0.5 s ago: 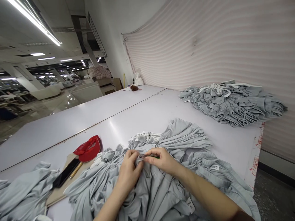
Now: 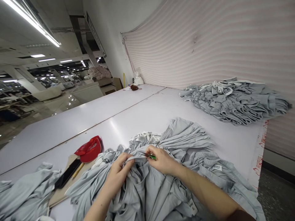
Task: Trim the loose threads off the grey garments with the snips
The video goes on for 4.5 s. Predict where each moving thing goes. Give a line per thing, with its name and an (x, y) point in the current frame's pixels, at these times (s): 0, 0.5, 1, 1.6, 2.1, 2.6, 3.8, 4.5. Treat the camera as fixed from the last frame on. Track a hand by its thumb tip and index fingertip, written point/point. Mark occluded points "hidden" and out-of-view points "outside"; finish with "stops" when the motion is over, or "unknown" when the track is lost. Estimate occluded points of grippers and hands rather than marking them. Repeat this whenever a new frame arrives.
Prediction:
green-handled thread snips: (150, 156) (151, 162) (160, 155) (161, 169) (150, 159) (159, 157) (158, 153) (158, 158)
grey garment with white labels: (142, 179) (140, 182) (143, 180) (146, 175) (142, 181) (144, 180) (148, 176) (147, 178)
right hand: (149, 159)/(145, 157) (145, 165)/(143, 159) (154, 159)/(156, 156) (155, 172)/(157, 171) (143, 161)/(140, 158) (157, 161)/(155, 160) (154, 156)/(153, 155) (152, 161)/(151, 157)

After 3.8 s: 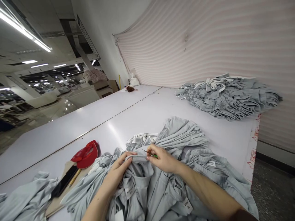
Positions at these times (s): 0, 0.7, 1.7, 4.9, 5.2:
green-handled thread snips: (152, 155) (152, 160) (158, 157) (156, 155) (156, 147)
grey garment with white labels: (142, 178) (141, 180) (147, 175) (144, 177) (146, 173)
left hand: (134, 157)/(135, 159) (134, 157)/(134, 154) (148, 152)/(147, 148) (142, 160)/(141, 156) (143, 155)/(141, 154)
right hand: (148, 158)/(147, 157) (146, 163)/(145, 159) (157, 159)/(157, 158) (147, 157)/(146, 157) (148, 151)/(149, 148)

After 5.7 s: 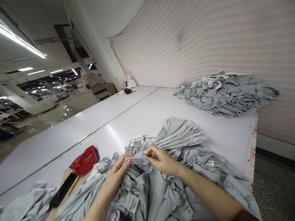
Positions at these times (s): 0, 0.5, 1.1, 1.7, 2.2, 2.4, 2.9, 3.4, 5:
green-handled thread snips: (152, 157) (152, 163) (150, 163) (169, 158) (166, 176) (165, 159) (166, 168) (162, 164) (159, 163)
grey garment with white labels: (141, 181) (140, 185) (140, 186) (145, 186) (155, 182) (154, 181) (153, 183) (151, 186) (150, 186)
left hand: (132, 159)/(134, 160) (134, 157)/(132, 157) (135, 157)/(132, 159) (135, 162)/(128, 165) (154, 154)/(154, 155) (152, 156)/(151, 160) (149, 159)/(147, 158) (145, 164)/(145, 164) unknown
right hand: (149, 158)/(147, 157) (145, 166)/(144, 161) (145, 166)/(143, 162) (162, 163)/(165, 159) (165, 175)/(162, 172) (159, 164)/(158, 159) (161, 170)/(161, 165) (160, 168)/(157, 164) (162, 167)/(156, 163)

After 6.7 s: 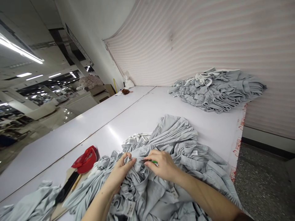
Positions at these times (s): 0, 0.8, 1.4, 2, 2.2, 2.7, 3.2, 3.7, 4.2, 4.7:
green-handled thread snips: (151, 161) (167, 177) (163, 174) (155, 164) (154, 162) (154, 163) (156, 166) (156, 172) (157, 173) (160, 178)
grey garment with white labels: (140, 183) (144, 186) (149, 184) (146, 183) (145, 183) (145, 184) (146, 186) (144, 188) stops
left hand: (137, 157)/(130, 159) (132, 155)/(129, 156) (144, 159)/(142, 164) (143, 162)/(142, 165) (141, 162)/(140, 164) (141, 164)/(139, 165) (138, 168)/(136, 171) (133, 176)/(135, 182) (134, 177)/(138, 184) (135, 176)/(136, 174)
right hand: (144, 164)/(142, 161) (162, 183)/(164, 174) (157, 179)/(156, 174) (148, 166)/(145, 162) (148, 162)/(145, 160) (147, 163)/(144, 163) (149, 165)/(146, 167) (148, 173)/(145, 171) (149, 175)/(146, 177) (156, 180)/(155, 175)

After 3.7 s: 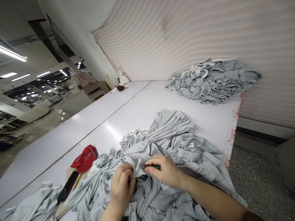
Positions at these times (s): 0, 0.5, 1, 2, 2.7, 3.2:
green-handled thread snips: (153, 166) (154, 167) (157, 172) (153, 152) (150, 151) (149, 152)
grey garment with white labels: (142, 183) (143, 184) (143, 183) (144, 176) (139, 169) (139, 168)
left hand: (130, 172)/(132, 177) (131, 173)/(135, 179) (132, 172)/(133, 170) (144, 154)/(144, 154) (133, 147)/(133, 150) (134, 147)/(133, 148)
right hand: (145, 168)/(142, 166) (146, 170)/(143, 172) (154, 174)/(152, 169) (147, 155)/(148, 151) (145, 156)/(144, 151) (143, 154)/(142, 151)

